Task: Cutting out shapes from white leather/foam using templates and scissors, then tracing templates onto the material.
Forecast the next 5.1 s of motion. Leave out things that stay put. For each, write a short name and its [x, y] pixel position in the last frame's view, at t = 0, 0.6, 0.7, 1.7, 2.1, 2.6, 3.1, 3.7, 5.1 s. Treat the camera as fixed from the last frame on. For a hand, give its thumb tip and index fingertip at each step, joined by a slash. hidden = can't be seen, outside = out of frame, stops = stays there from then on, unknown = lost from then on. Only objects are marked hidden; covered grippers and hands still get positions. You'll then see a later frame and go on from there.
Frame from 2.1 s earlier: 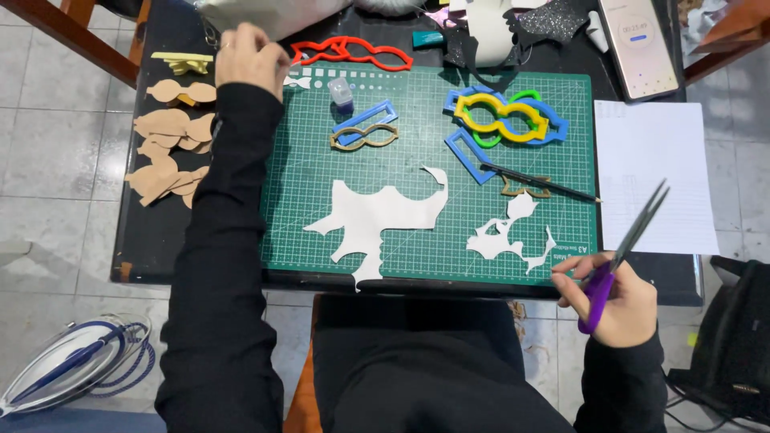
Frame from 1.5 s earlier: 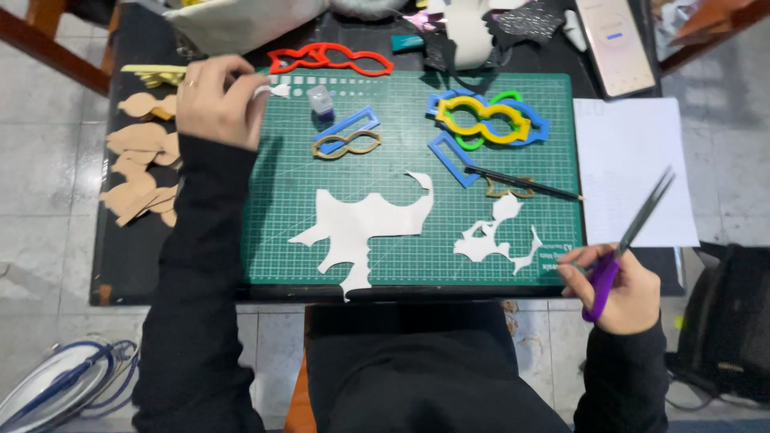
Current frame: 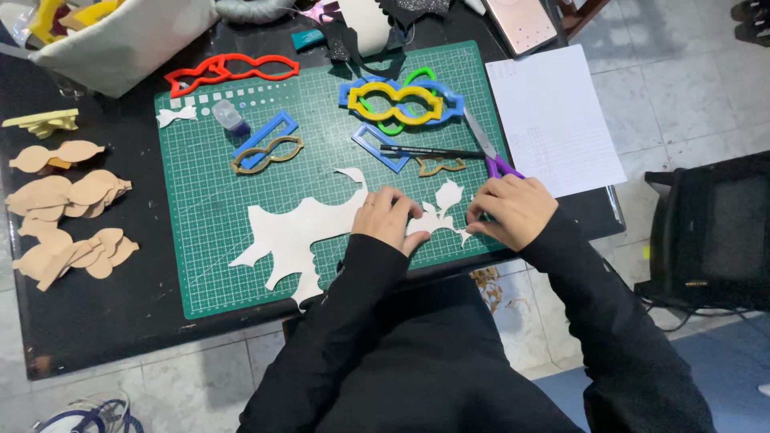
small white leather scrap: [438, 216] [450, 220] [448, 226] [545, 316] hidden hidden hidden hidden hidden
large white leather piece: [297, 232] [297, 232] [297, 232] [297, 232] [305, 236] [334, 236] [326, 236] [326, 243] [337, 242]
gold double-oval bow template: [267, 155] [267, 155] [267, 155] [267, 155] [267, 155] [266, 158] [264, 160] [327, 220] [332, 222]
left hand: [426, 236]/[414, 215] [430, 234]/[424, 221] [432, 234]/[427, 219] [391, 300]/[391, 277] [313, 282]/[290, 252] [351, 288]/[321, 249] [321, 286]/[292, 267] [328, 285]/[313, 261] [309, 231]/[299, 211]
right hand: [471, 227]/[478, 215] [458, 234]/[446, 199] [456, 234]/[452, 206] [557, 323]/[541, 309] [492, 290]/[481, 273] [295, 155]/[280, 136] [294, 155]/[284, 136] [361, 220]/[364, 201] [363, 226]/[364, 210]

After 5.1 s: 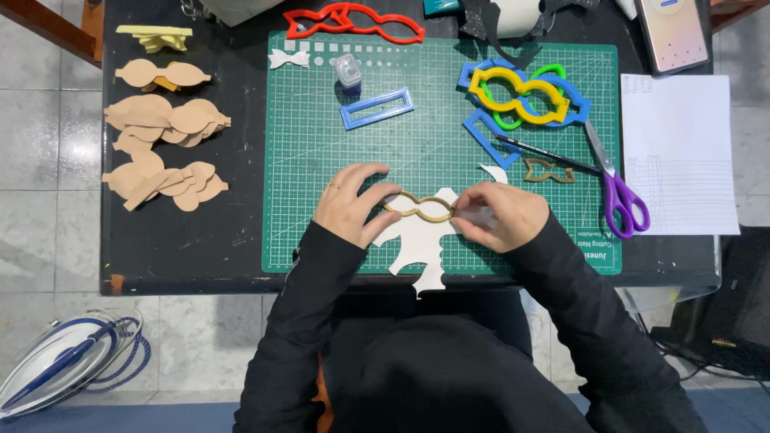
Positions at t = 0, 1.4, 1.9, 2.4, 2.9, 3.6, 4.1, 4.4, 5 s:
black pencil: [551, 155] [551, 155] [551, 155] [551, 155] [551, 155] [551, 155] [551, 155] [551, 155] [643, 141]
right hand: [456, 220]/[464, 205] [459, 214]/[472, 209] [461, 211]/[472, 198] [462, 208]/[471, 196] [461, 210]/[471, 197] [458, 212]/[468, 199] [458, 212]/[464, 197] [468, 210]/[470, 189] [631, 143]/[630, 135]

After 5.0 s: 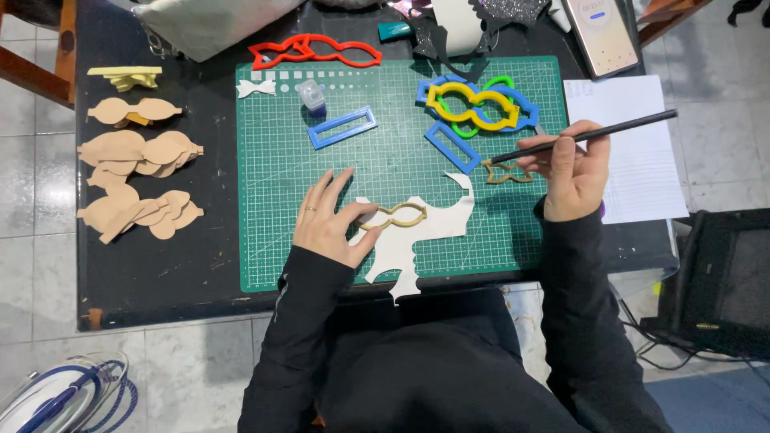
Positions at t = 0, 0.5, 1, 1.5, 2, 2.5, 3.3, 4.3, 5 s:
black pencil: [580, 137] [515, 161] [428, 209] [419, 216] [420, 207] [437, 187] [451, 182] [460, 207] [433, 212]
right hand: [570, 139]/[570, 133] [483, 168]/[506, 158] [383, 213]/[401, 208] [376, 217]/[393, 214] [377, 215]/[393, 211] [403, 199]/[420, 194] [415, 193]/[431, 191] [437, 215]/[440, 209] [377, 222]/[397, 215]

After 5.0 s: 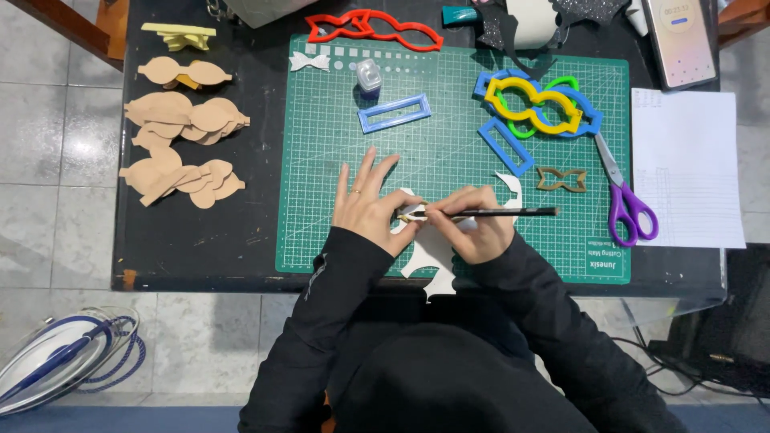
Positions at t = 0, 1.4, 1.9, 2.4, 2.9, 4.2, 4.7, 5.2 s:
gold double-oval bow template: [425, 214] [435, 212] [435, 213] [437, 220] [435, 268] [435, 230] stops
black pencil: [487, 213] [506, 226] [528, 230] [569, 255] [518, 278] [510, 244] stops
left hand: [419, 224]/[417, 202] [423, 223]/[418, 204] [422, 224]/[418, 204] [431, 232]/[422, 212] [423, 283]/[417, 254] [423, 241]/[419, 218] stops
right hand: [424, 215]/[446, 211] [450, 214]/[465, 218] [482, 210]/[491, 227] [516, 217]/[525, 211] [476, 274]/[476, 256] [473, 234]/[472, 224] stops

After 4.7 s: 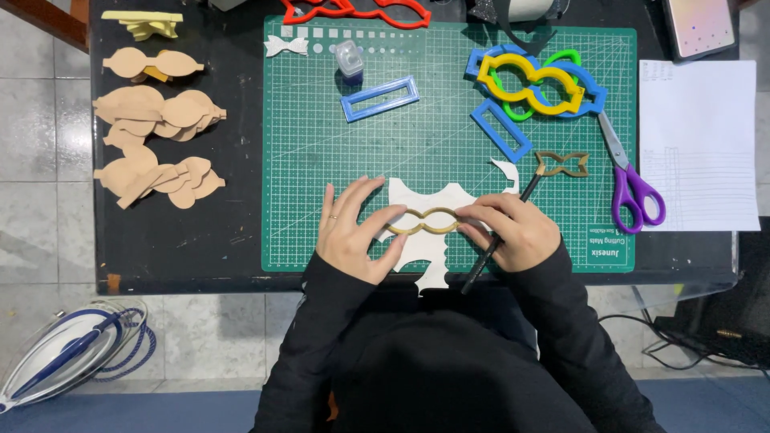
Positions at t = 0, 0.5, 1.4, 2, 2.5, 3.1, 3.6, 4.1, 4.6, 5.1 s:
gold double-oval bow template: [422, 221] [423, 220] [422, 220] [422, 221] [421, 221] [420, 220] [405, 226] [398, 228] [400, 228] [415, 223]
black pencil: [502, 231] [502, 231] [501, 232] [500, 232] [499, 233] [533, 267] [470, 234] [456, 239] [464, 222] [491, 191]
right hand: [462, 222]/[460, 213] [462, 222]/[461, 213] [463, 223]/[459, 214] [463, 223]/[461, 213] [462, 225]/[461, 214] [504, 246]/[479, 214] [406, 230]/[428, 227] [398, 227]/[415, 226] [404, 219]/[423, 220] [436, 206]/[454, 204]

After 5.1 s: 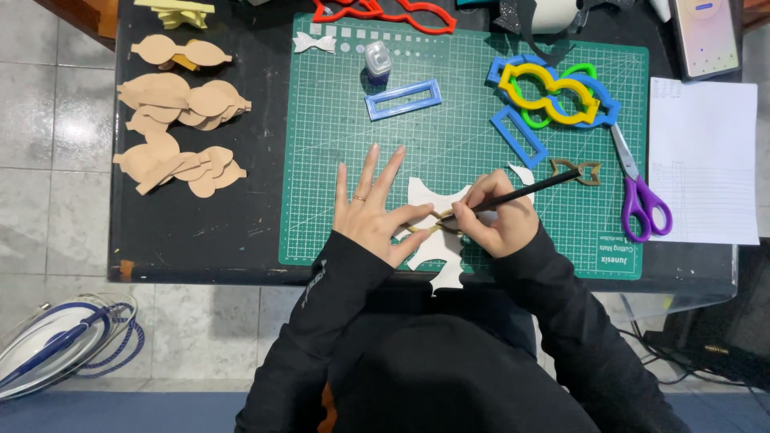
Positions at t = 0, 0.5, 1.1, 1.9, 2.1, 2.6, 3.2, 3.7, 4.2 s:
gold double-oval bow template: [437, 223] [439, 220] [439, 220] [421, 225] [421, 225] [440, 221] [440, 221] [440, 222] [441, 316]
black pencil: [511, 195] [526, 196] [526, 214] [482, 236] [485, 242] [504, 264] [537, 251] [592, 261] [597, 330]
left hand: [431, 231]/[429, 211] [432, 230]/[430, 210] [430, 230]/[429, 210] [430, 231]/[430, 211] [427, 231]/[429, 211] [430, 231]/[431, 210] [431, 231]/[432, 212] [430, 233]/[430, 212] [424, 328]/[424, 301]
right hand: [456, 208]/[474, 206] [468, 208]/[489, 208] [480, 211]/[496, 211] [424, 226]/[442, 228] [428, 225]/[442, 246] [451, 230]/[470, 256] [477, 220]/[495, 246] [517, 229]/[545, 233] [562, 292]/[549, 283]

